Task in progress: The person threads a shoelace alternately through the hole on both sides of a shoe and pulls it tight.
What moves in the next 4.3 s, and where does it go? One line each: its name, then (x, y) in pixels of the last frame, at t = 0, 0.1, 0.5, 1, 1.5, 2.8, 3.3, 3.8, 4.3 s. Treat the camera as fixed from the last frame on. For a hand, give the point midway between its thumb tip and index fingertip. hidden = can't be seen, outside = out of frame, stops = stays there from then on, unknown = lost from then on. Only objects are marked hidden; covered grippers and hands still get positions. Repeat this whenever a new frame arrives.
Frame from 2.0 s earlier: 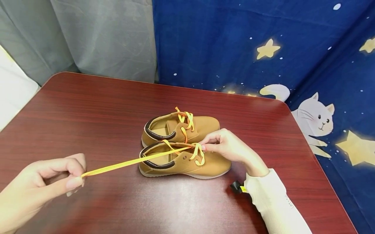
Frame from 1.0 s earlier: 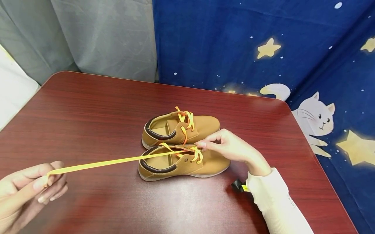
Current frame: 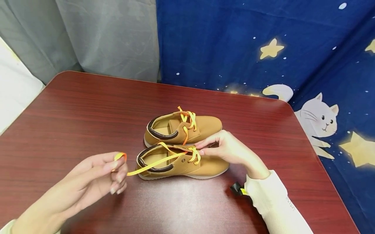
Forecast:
yellow-orange shoelace: (164, 160) (165, 160) (175, 157) (183, 153) (181, 151) (182, 153) (182, 154) (181, 155) (183, 164)
left hand: (114, 171) (126, 163) (158, 142) (176, 148) (177, 150) (177, 160) (178, 162) (177, 166) (175, 166)
right hand: (194, 152) (194, 151) (194, 151) (195, 149) (184, 158) (185, 162) (183, 172) (184, 175) (182, 186)

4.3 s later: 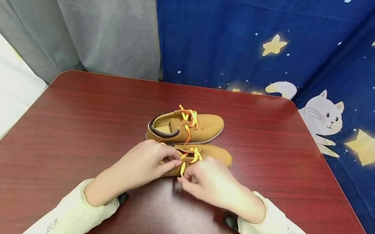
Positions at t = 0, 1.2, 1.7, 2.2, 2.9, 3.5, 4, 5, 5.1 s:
yellow-orange shoelace: (184, 162) (179, 174) hidden hidden (179, 171) (180, 165) (182, 165) (180, 161) (179, 160)
left hand: (176, 164) (177, 162) (176, 160) (173, 158) (160, 153) (161, 149) (173, 143) (176, 138) (176, 135)
right hand: (183, 184) outside unknown

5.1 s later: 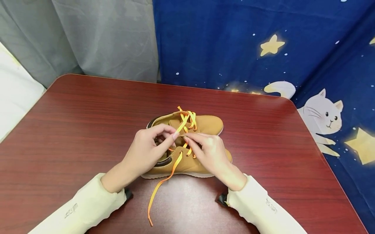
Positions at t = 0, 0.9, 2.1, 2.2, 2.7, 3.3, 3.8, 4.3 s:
yellow-orange shoelace: (178, 161) (175, 143) stops
tan leather shoe: (185, 160) (180, 142) stops
left hand: (174, 137) (164, 120) (169, 127) (169, 127) (167, 127) (168, 128) (173, 128) (171, 124)
right hand: (181, 138) (179, 120) stops

